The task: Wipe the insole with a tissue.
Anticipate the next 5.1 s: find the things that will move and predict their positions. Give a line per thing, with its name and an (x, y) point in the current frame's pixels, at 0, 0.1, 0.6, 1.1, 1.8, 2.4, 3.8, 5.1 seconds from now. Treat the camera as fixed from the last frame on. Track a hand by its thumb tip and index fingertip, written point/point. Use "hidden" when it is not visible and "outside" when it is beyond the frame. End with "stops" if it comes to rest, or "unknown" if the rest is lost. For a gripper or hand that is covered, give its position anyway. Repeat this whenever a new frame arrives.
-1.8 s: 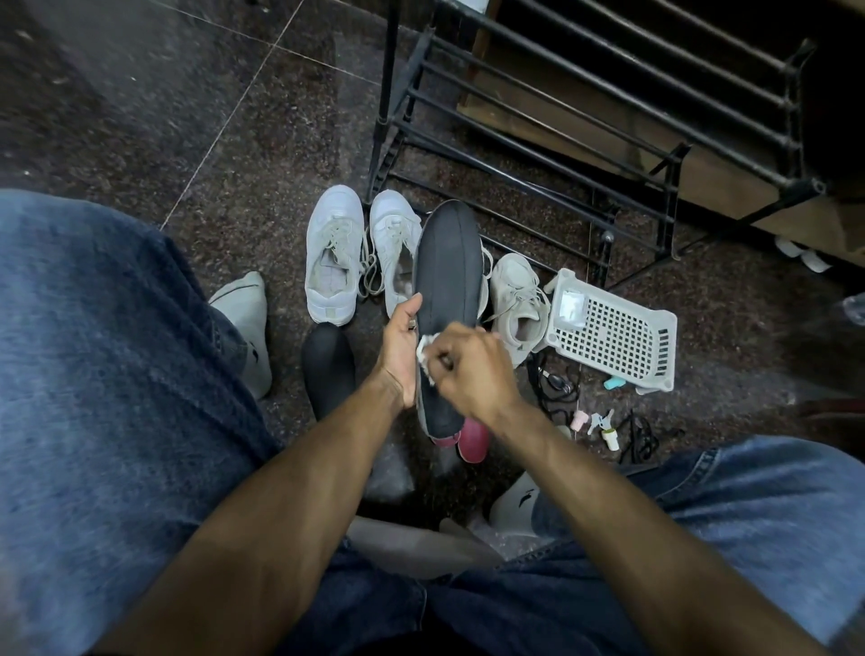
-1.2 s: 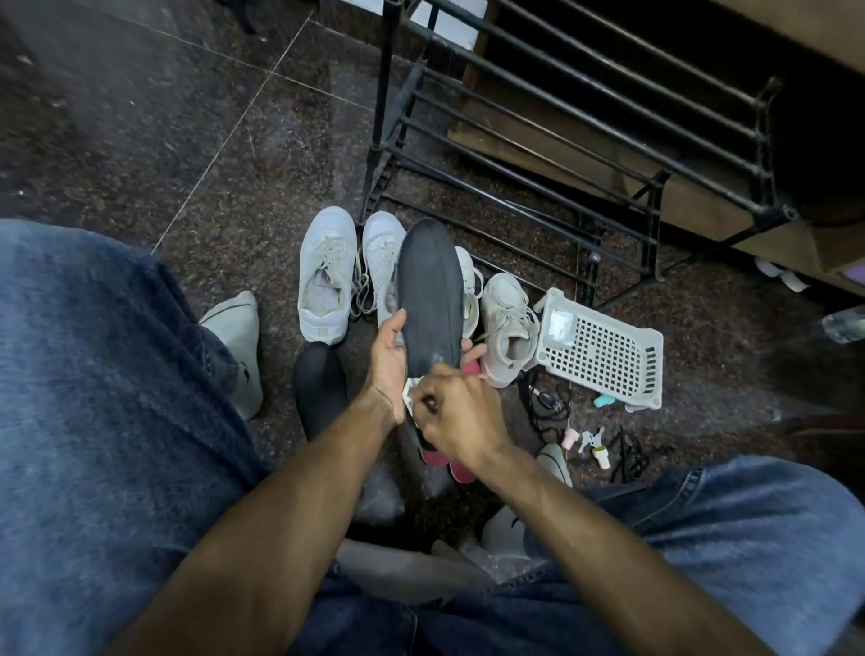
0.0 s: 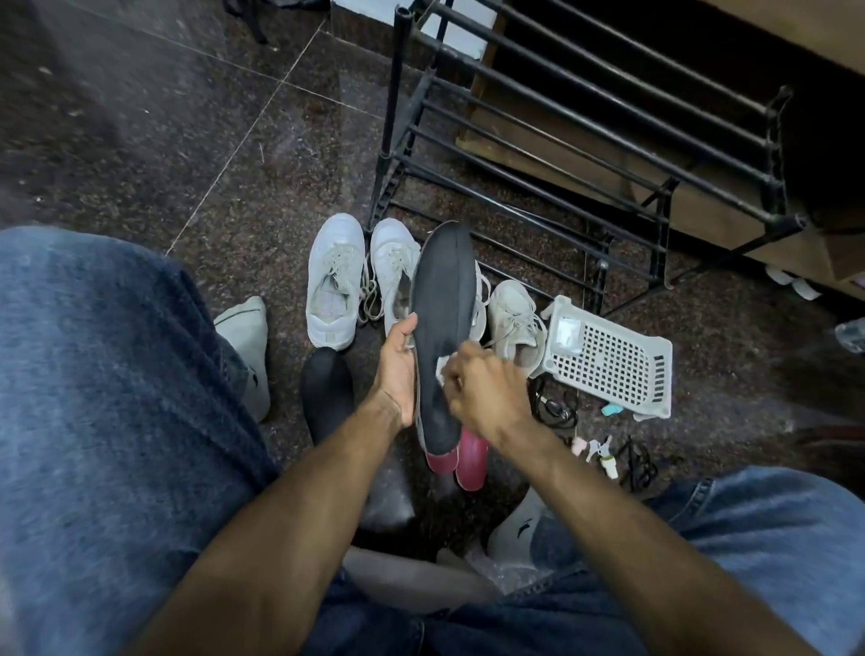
white tissue: (443, 368) (434, 395) (455, 356) (447, 353) (426, 401) (433, 375) (444, 385) (448, 343)
left hand: (425, 319)/(456, 335) (420, 322)/(460, 338) (408, 299)/(469, 321) (431, 310)/(467, 335) (420, 315)/(464, 332) (421, 315)/(467, 331) (419, 309)/(460, 327) (429, 319)/(468, 330)
right hand: (449, 378)/(448, 381) (439, 405)/(439, 409) (458, 357)/(456, 355) (452, 348)/(453, 338) (432, 396)/(434, 393) (442, 372)/(445, 366) (447, 387)/(449, 375) (448, 341)/(448, 339)

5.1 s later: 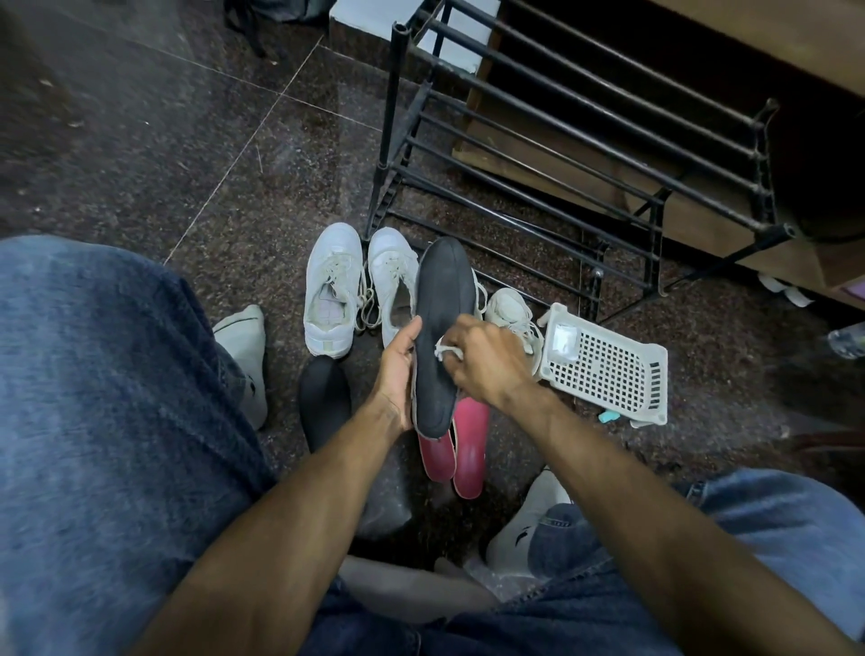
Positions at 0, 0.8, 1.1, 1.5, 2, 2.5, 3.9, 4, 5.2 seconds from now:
white tissue: (445, 350) (441, 345) (414, 396) (420, 393) (420, 406) (434, 426) (441, 334) (431, 357) (446, 351)
left hand: (426, 326)/(465, 337) (432, 321)/(473, 334) (426, 315)/(466, 338) (412, 312)/(460, 331) (409, 310)/(461, 334) (403, 307)/(449, 320) (417, 315)/(464, 326) (411, 310)/(462, 325) (419, 324)/(462, 334)
right hand: (445, 348)/(445, 346) (442, 348)/(439, 344) (420, 404)/(426, 406) (422, 401)/(429, 405) (425, 414)/(429, 415) (436, 423)/(432, 424) (449, 335)/(457, 344) (437, 365)/(445, 371) (454, 355)/(458, 363)

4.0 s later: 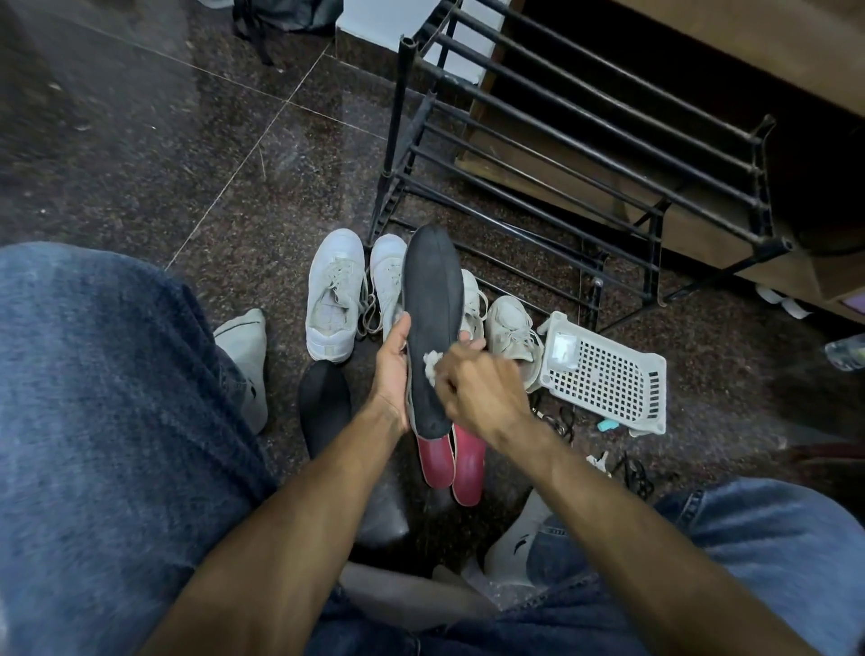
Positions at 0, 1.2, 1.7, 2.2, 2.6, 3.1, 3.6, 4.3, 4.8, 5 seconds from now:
black insole: (431, 330) (437, 338) (430, 326) (426, 326) (426, 325) (435, 331) (436, 331) (433, 323) (452, 345) (453, 341)
white tissue: (432, 364) (448, 358) (442, 391) (441, 402) (438, 398) (431, 391) (431, 401) (441, 381) (465, 327) (429, 388)
left hand: (414, 317)/(464, 332) (421, 331)/(463, 342) (413, 315)/(456, 330) (408, 317)/(455, 323) (404, 314)/(450, 322) (413, 322)/(457, 334) (414, 322)/(462, 331) (415, 315)/(465, 331) (446, 328)/(486, 341) (436, 323)/(474, 350)
right hand: (439, 372)/(447, 378) (455, 362)/(460, 370) (448, 397)/(450, 402) (450, 407)/(448, 409) (447, 407)/(445, 410) (440, 401)/(444, 412) (441, 408)/(439, 416) (451, 373)/(450, 354) (472, 320)/(469, 321) (441, 401)/(445, 412)

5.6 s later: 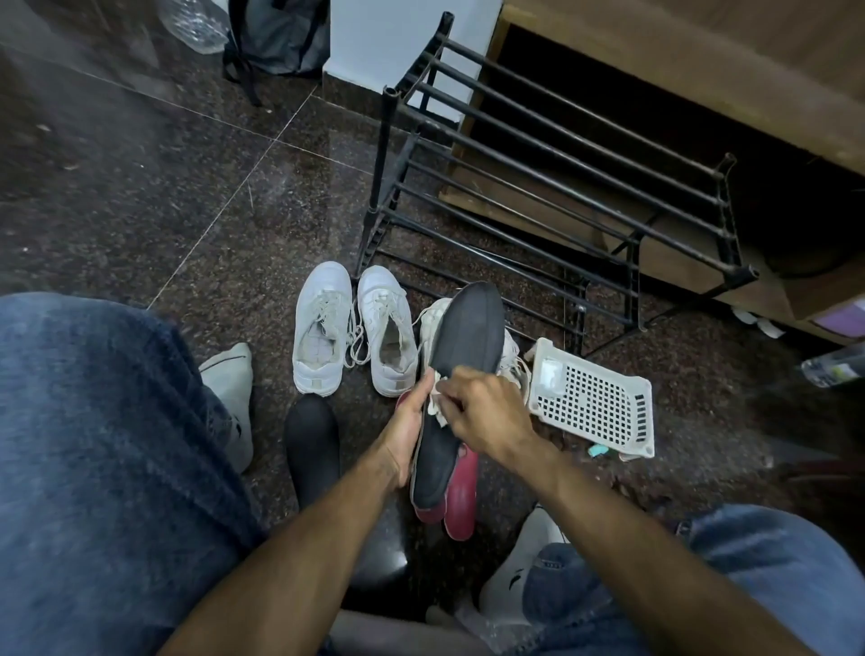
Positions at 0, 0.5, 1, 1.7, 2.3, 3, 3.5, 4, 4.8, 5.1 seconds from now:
black insole: (451, 368) (450, 395) (447, 397) (426, 389) (426, 391) (428, 390) (411, 386) (401, 375) (402, 376) (396, 361)
white tissue: (438, 400) (465, 362) (460, 364) (413, 434) (414, 421) (416, 428) (405, 464) (407, 461) (415, 459) (414, 441)
left hand: (444, 370)/(481, 405) (447, 374)/(482, 408) (438, 378)/(471, 402) (412, 363)/(448, 377) (408, 365)/(446, 378) (412, 363)/(449, 376) (386, 357)/(431, 379) (376, 347)/(427, 364) (382, 348)/(432, 364) (370, 339)/(426, 353)
right hand: (440, 396)/(440, 401) (468, 362)/(471, 367) (469, 360)/(473, 373) (425, 425)/(417, 426) (420, 432)/(405, 407) (424, 427)/(422, 425) (405, 467)/(409, 466) (407, 463)/(415, 463) (420, 457)/(431, 468) (413, 441)/(421, 450)

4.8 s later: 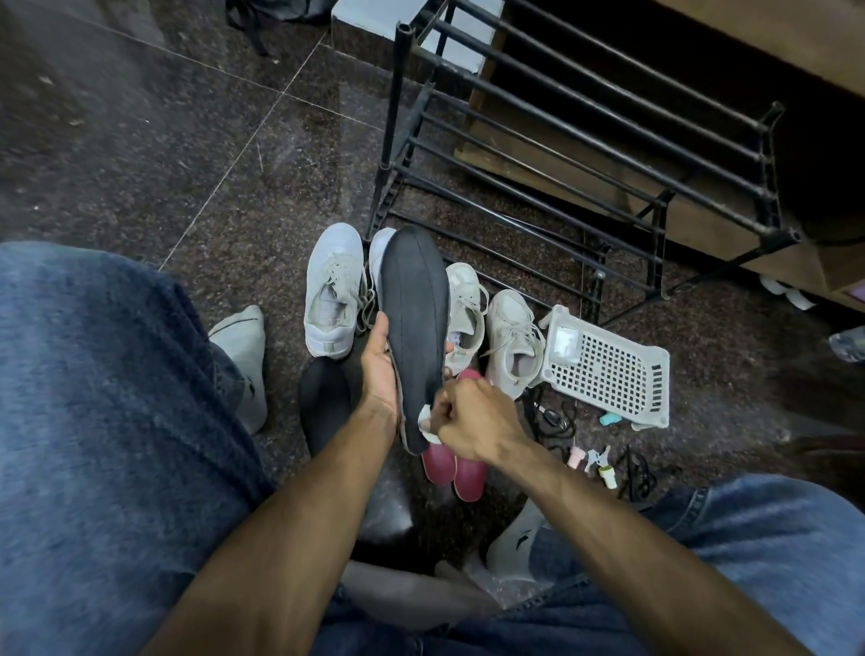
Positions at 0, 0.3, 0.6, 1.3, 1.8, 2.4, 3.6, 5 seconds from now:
black insole: (415, 338) (408, 323) (412, 333) (405, 420) (378, 415) (388, 412) (394, 474) (394, 474)
white tissue: (427, 422) (426, 404) (417, 387) (447, 447) (440, 438) (431, 441) (437, 373) (427, 387)
pink insole: (438, 464) (438, 464) (438, 464) (438, 464) (438, 464) (438, 464) (441, 345) (446, 326)
left hand: (394, 311)/(445, 327) (382, 301)/(439, 316) (389, 309)/(442, 322) (400, 406)/(406, 407) (372, 417)/(368, 416) (382, 422)/(374, 418) (422, 327)/(462, 350) (423, 314)/(477, 334)
right hand: (432, 420)/(443, 431) (425, 404)/(433, 414) (421, 391)/(426, 400) (452, 448)/(454, 453) (437, 439)/(441, 445) (434, 436)/(437, 438) (435, 373)/(439, 367) (437, 381)/(426, 383)

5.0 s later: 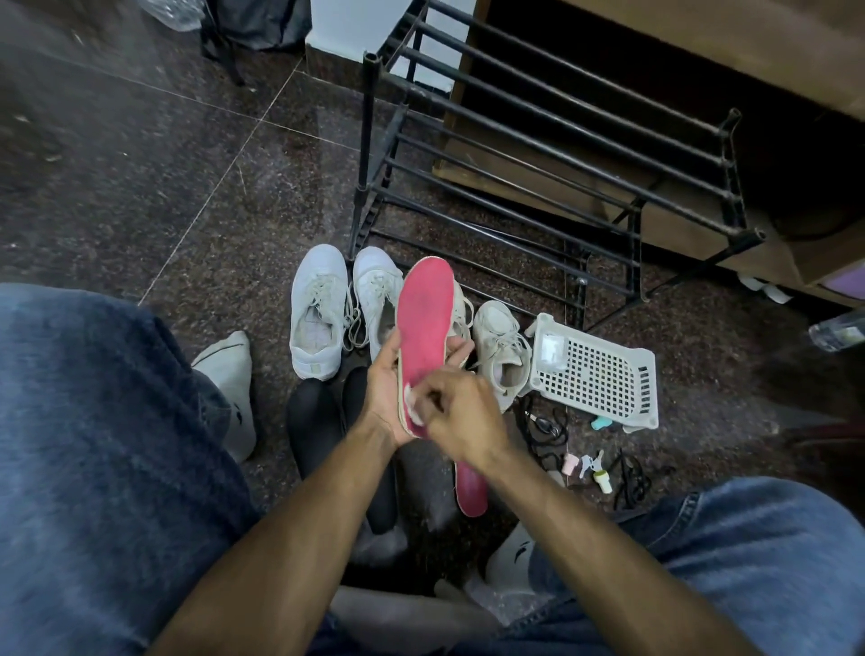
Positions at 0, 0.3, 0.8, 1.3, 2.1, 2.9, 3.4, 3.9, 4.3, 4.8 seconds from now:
white tissue: (412, 404) (436, 358) (463, 393) (429, 381) (428, 408) (437, 332) (472, 301) (469, 310) (501, 298) (456, 332)
pink insole: (424, 344) (438, 340) (423, 342) (437, 340) (429, 341) (438, 356) (459, 370) (460, 377) (461, 385) (449, 371)
left hand: (406, 332)/(460, 348) (427, 337)/(472, 350) (406, 331)/(456, 339) (415, 325)/(464, 341) (407, 320)/(455, 330) (434, 325)/(472, 332) (453, 335)/(488, 354) (461, 345)/(491, 366) (459, 363)/(482, 384) (445, 340)/(474, 354)
right hand: (422, 398)/(411, 400) (441, 351)/(440, 358) (465, 386)/(462, 386) (433, 385)/(429, 375) (429, 416)/(427, 413) (447, 327)/(437, 310) (478, 298)/(474, 295) (478, 309)/(470, 302) (506, 298)/(503, 291) (461, 330)/(456, 320)

